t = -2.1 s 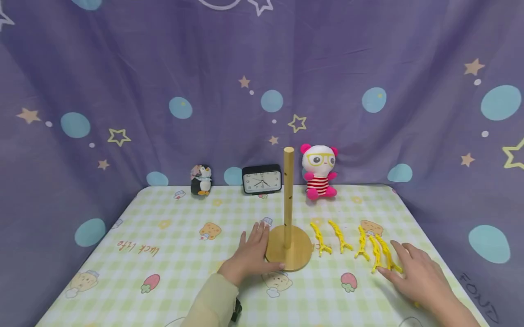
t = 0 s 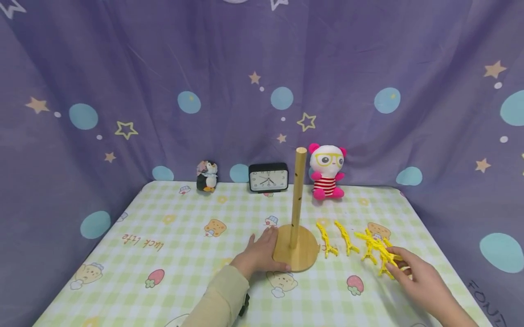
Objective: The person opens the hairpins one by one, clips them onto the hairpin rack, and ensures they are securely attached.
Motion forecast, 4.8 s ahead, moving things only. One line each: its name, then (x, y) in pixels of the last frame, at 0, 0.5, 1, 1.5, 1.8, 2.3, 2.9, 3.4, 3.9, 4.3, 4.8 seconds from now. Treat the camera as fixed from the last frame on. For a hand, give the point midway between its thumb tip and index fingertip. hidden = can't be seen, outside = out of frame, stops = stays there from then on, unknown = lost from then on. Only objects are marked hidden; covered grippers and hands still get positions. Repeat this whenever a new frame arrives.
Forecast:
yellow hairpin: (378, 247) (338, 239) (314, 238) (299, 238) stops
right hand: (378, 257) (341, 245) (318, 239) (300, 235) (299, 237) (308, 236) (361, 239) (389, 262) (394, 266) (393, 269) (393, 272)

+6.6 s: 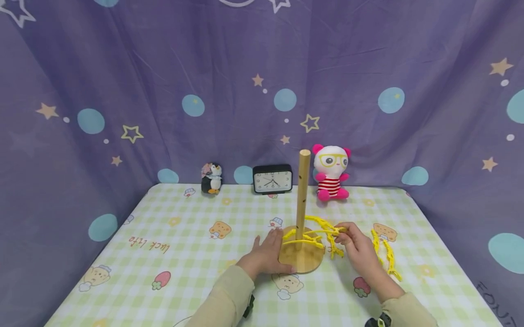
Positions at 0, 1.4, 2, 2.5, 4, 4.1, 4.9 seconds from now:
yellow hairpin: (324, 228) (303, 238) stops
yellow hairpin: (391, 259) (391, 259) (391, 259) (391, 259) (391, 256) (391, 256) (375, 226)
right hand: (331, 231) (315, 231) (355, 239) (379, 253) (384, 271) (385, 269) (372, 236)

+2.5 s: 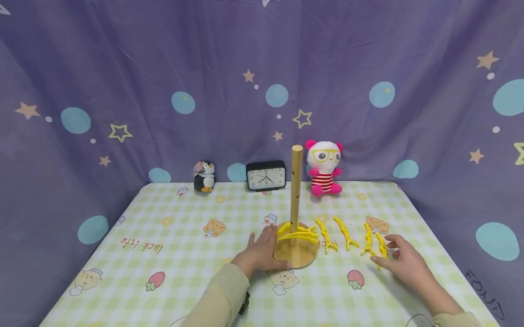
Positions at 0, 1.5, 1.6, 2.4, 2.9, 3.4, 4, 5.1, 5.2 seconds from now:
yellow hairpin: (382, 248) (384, 249) (383, 249) (367, 220) (340, 218) (317, 223) (298, 227) stops
right hand: (372, 247) (377, 264) (377, 262) (365, 230) (343, 222) (321, 223) (302, 227) (344, 232) (350, 233)

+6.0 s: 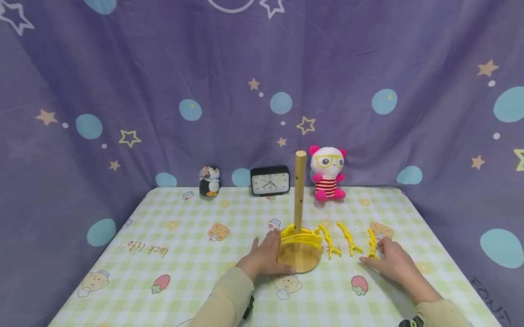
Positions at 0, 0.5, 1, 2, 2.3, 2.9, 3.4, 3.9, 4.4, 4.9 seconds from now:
yellow hairpin: (373, 243) (372, 244) (372, 244) (345, 220) (331, 223) (307, 224) (299, 229) stops
right hand: (363, 253) (361, 257) (363, 257) (351, 226) (336, 226) (313, 225) (303, 230) (307, 228) (329, 229) (339, 235)

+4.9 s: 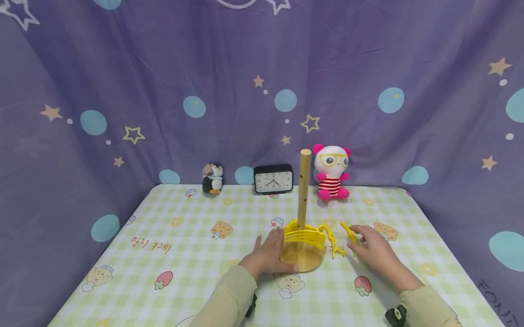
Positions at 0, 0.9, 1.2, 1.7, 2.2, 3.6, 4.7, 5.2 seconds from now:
yellow hairpin: (350, 233) (351, 236) (352, 236) (353, 223) (336, 217) (306, 226) stops
right hand: (343, 235) (346, 252) (349, 249) (351, 230) (342, 223) (316, 223) (326, 254) (325, 255)

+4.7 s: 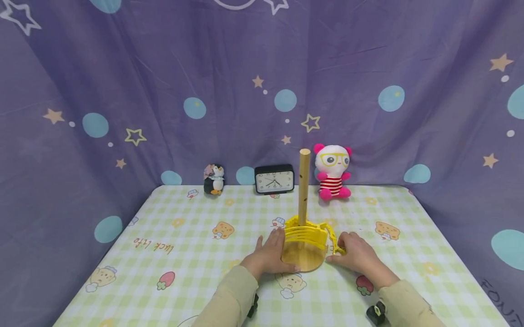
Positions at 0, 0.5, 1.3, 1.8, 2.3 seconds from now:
yellow hairpin: (333, 239) (333, 239) (333, 239) (340, 233) (345, 213)
right hand: (327, 254) (327, 255) (327, 255) (340, 241) (352, 221)

